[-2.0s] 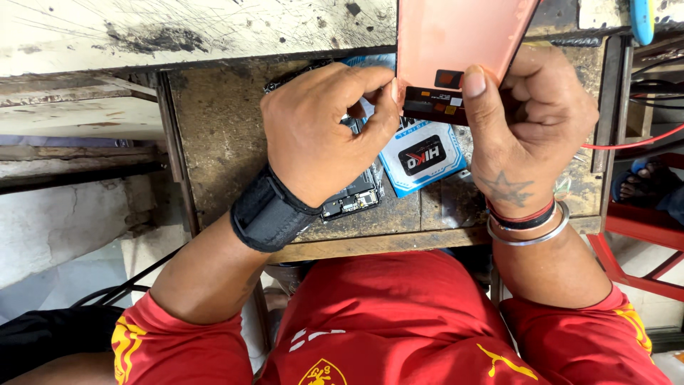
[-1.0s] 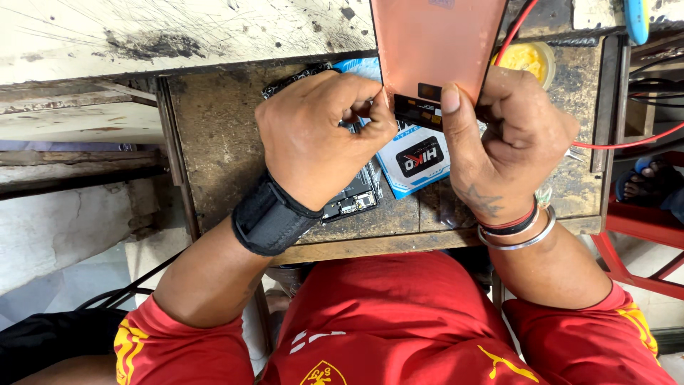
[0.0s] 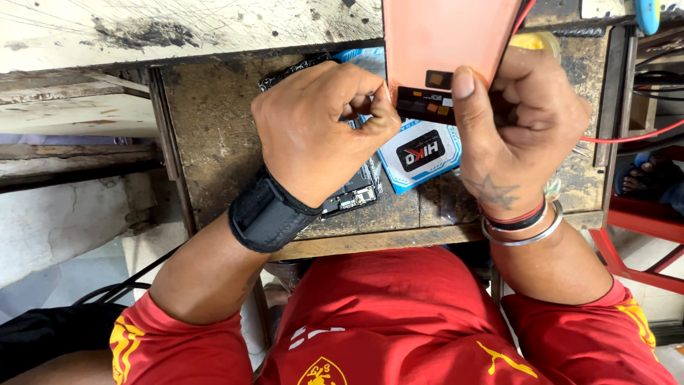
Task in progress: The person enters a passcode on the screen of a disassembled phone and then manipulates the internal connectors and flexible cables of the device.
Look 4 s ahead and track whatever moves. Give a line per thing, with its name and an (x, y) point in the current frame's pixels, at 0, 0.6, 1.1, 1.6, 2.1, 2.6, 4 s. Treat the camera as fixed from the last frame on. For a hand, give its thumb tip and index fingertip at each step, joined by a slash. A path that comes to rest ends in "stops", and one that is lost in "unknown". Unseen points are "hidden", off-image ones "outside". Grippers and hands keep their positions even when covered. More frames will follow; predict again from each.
copper-backed phone display panel: (447, 41) (463, 40) (467, 38) (459, 41) (438, 43) (439, 44) (433, 50)
left hand: (390, 91)/(373, 94) (384, 79)/(370, 85) (394, 88)/(389, 79) (397, 87)/(387, 80) (390, 96)/(370, 98) stops
right hand: (463, 72)/(477, 77) (483, 58)/(493, 60) (486, 57)/(493, 68) (475, 63)/(489, 72) (458, 82)/(470, 91) (460, 79)/(474, 81) (453, 82)/(467, 91)

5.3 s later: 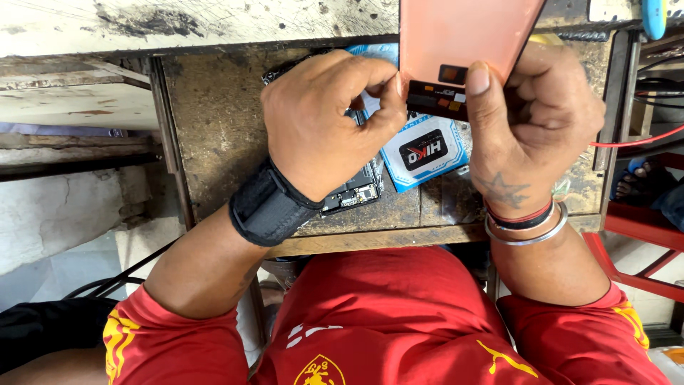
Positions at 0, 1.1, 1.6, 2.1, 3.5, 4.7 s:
left hand: (402, 83)/(391, 82) (393, 83)/(376, 89) (397, 92)/(381, 93) (394, 95)/(379, 96) (401, 90)/(392, 82) (397, 82)/(394, 76)
right hand: (475, 66)/(492, 70) (462, 74)/(481, 87) (471, 67)/(488, 74) (473, 70)/(488, 74) (480, 65)/(495, 72) (481, 58)/(495, 68)

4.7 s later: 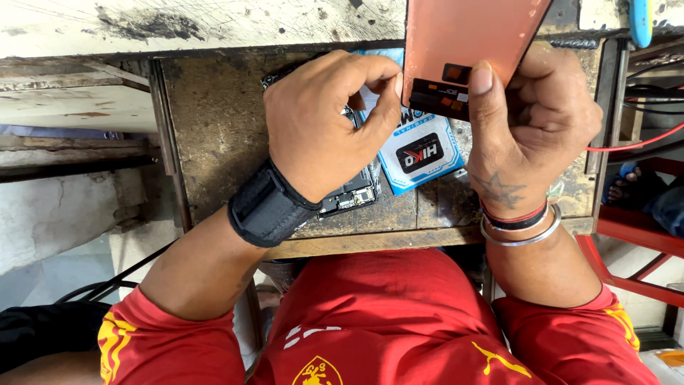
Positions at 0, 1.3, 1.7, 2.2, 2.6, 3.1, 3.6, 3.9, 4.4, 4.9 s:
copper-backed phone display panel: (467, 38) (459, 42) (473, 42) (405, 93) (373, 93) (348, 82) (355, 85) (357, 85) (358, 87) (364, 89)
left hand: (398, 84)/(395, 78) (393, 96)/(382, 89) (391, 70)/(372, 69) (359, 102)/(413, 89) (295, 78)/(404, 74) (269, 77)/(381, 62) (313, 109)/(387, 72) (332, 110)/(393, 70) (325, 104)/(396, 70) (322, 98)/(395, 70)
right hand: (480, 62)/(494, 72) (474, 68)/(488, 77) (496, 59)/(502, 67) (447, 101)/(439, 98) (468, 102)/(426, 95) (391, 140)/(400, 110) (391, 139)/(406, 109) (411, 110)/(412, 105) (413, 105)/(410, 99) (405, 119)/(412, 104)

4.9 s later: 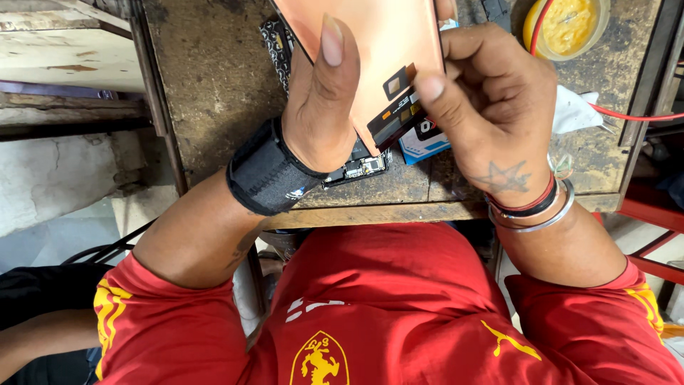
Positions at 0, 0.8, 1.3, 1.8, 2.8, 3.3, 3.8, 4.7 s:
copper-backed phone display panel: (374, 41) (372, 51) (372, 50) (369, 45) (368, 42) (367, 42) (352, 39) (329, 42)
left hand: (325, 44)/(411, 16) (325, 47)/(397, 38) (321, 39)/(398, 32) (311, 36)/(403, 15) (304, 25)/(402, 15) (304, 24)/(402, 12) (290, 16)/(393, 11) (353, 47)/(361, 21)
right hand: (420, 79)/(428, 62) (420, 76)/(425, 52) (425, 75)/(428, 45) (420, 76)/(425, 41) (420, 75)/(422, 40) (425, 72)/(424, 38) (549, 28)/(519, 26) (404, 108)/(404, 103)

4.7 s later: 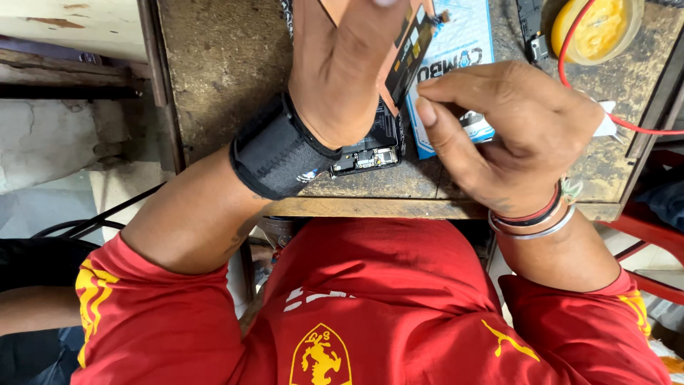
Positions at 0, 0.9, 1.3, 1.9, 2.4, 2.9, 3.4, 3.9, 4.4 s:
copper-backed phone display panel: (369, 16) (371, 21) (371, 22) (374, 25) (368, 25) (352, 22) (330, 23) (317, 21) (323, 26)
left hand: (397, 23)/outside (439, 27)/(419, 30) (444, 32)/(421, 28) (452, 37)/(422, 28) (445, 46)/(424, 35) (448, 38)/(417, 51) (415, 39)/(412, 62) (414, 43)/(415, 42) (427, 44)/(415, 59)
right hand: (439, 96)/(441, 91) (423, 104)/(427, 82) (427, 104)/(429, 83) (428, 102)/(435, 83) (427, 99)/(439, 85) (427, 98)/(441, 86) (437, 98)/(449, 93) (429, 92)/(442, 81) (438, 93)/(440, 78)

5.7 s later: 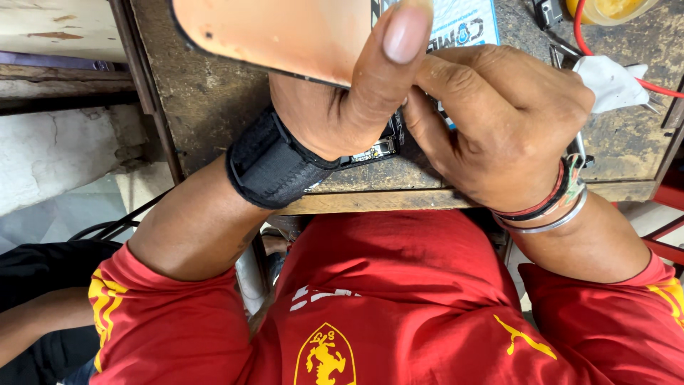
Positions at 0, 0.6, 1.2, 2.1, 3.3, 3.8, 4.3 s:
copper-backed phone display panel: (294, 28) (305, 28) (307, 18) (348, 25) (299, 21) (317, 28) (314, 30)
left hand: (413, 33)/(388, 56) (409, 30)/(394, 45) (363, 31)/(380, 34) (317, 11)/(379, 17) (392, 37)/(396, 29) (418, 39)/(393, 42) (420, 38)/(388, 44)
right hand: (426, 91)/(423, 67) (424, 89)/(412, 67) (433, 62)/(441, 53) (423, 92)/(431, 72) (419, 95)/(421, 69) (426, 92)/(422, 75) (421, 89)/(420, 73)

